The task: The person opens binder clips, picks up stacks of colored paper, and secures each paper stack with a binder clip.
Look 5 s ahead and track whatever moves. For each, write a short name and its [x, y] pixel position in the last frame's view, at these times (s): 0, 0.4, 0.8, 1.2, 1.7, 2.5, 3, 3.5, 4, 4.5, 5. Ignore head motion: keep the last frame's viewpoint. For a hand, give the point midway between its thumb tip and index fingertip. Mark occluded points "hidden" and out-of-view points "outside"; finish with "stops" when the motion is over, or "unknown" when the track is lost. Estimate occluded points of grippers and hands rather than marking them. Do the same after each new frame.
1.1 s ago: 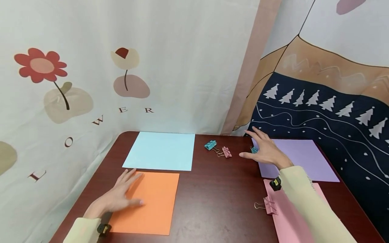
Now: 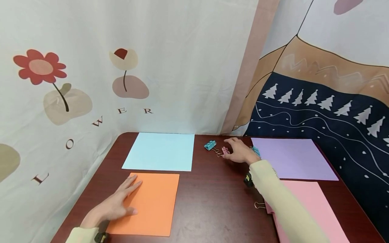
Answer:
pink binder clip: [226, 151] [224, 150] [224, 147] [226, 151] [224, 151] [227, 149] [228, 149] [229, 148] [230, 147] [231, 147] [234, 146]
left hand: [136, 197] [134, 196] [134, 196] [134, 195] [134, 195] [134, 186] [130, 185] [124, 194] [124, 193] [125, 192] [130, 186]
right hand: [219, 148] [217, 149] [218, 148] [223, 148] [222, 146] [222, 149] [224, 150] [226, 149] [228, 148] [230, 147] [233, 146]

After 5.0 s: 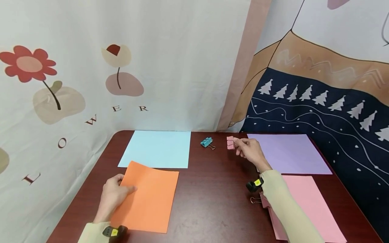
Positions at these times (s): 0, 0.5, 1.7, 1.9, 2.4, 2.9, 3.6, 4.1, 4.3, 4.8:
orange paper stack: [146, 198] [153, 190] [171, 163] [173, 160] [177, 160] [180, 160] [183, 160] [185, 161] [185, 162] [180, 165]
pink binder clip: [230, 142] [233, 142] [231, 145] [231, 145] [227, 146] [220, 150] [213, 153] [212, 154] [211, 155] [206, 160]
left hand: [126, 185] [134, 177] [150, 153] [152, 150] [155, 151] [158, 151] [162, 151] [163, 153] [163, 152] [156, 152]
right hand: [229, 143] [232, 142] [232, 146] [231, 146] [228, 148] [220, 151] [214, 154] [211, 155] [209, 156] [205, 161]

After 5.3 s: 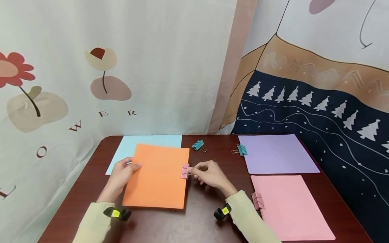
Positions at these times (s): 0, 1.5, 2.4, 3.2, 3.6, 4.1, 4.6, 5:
orange paper stack: [159, 175] [134, 205] stops
pink binder clip: [185, 171] [162, 195] stops
left hand: [134, 164] [107, 195] [108, 194] [115, 161] [120, 153] [124, 150] stops
right hand: [185, 173] [162, 196] [163, 196] [177, 163] [183, 152] [191, 145] [193, 143] [197, 143]

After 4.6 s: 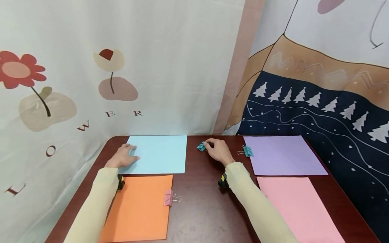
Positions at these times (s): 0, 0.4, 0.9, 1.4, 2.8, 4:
teal binder clip: [202, 146] [202, 147] [200, 147] [201, 147] [209, 148] [215, 146]
left hand: [131, 153] [131, 152] [131, 152] [129, 152] [122, 157] [125, 147]
right hand: [199, 143] [203, 144] [201, 147] [202, 148] [206, 149] [215, 148]

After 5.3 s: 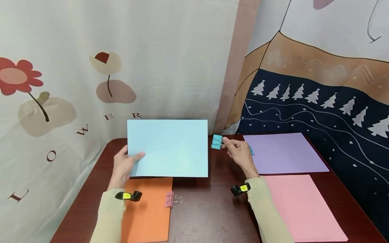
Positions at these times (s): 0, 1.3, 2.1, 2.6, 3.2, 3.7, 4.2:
light blue paper stack: [168, 148] [174, 150] [171, 154] [164, 150] [156, 150] [154, 153] [154, 156]
teal binder clip: [217, 142] [210, 146] [205, 150] [198, 146] [189, 144] [186, 147] [186, 149]
left hand: [135, 148] [139, 149] [136, 151] [130, 149] [121, 149] [119, 152] [118, 155]
right hand: [218, 144] [211, 148] [206, 150] [199, 147] [191, 144] [187, 147] [188, 148]

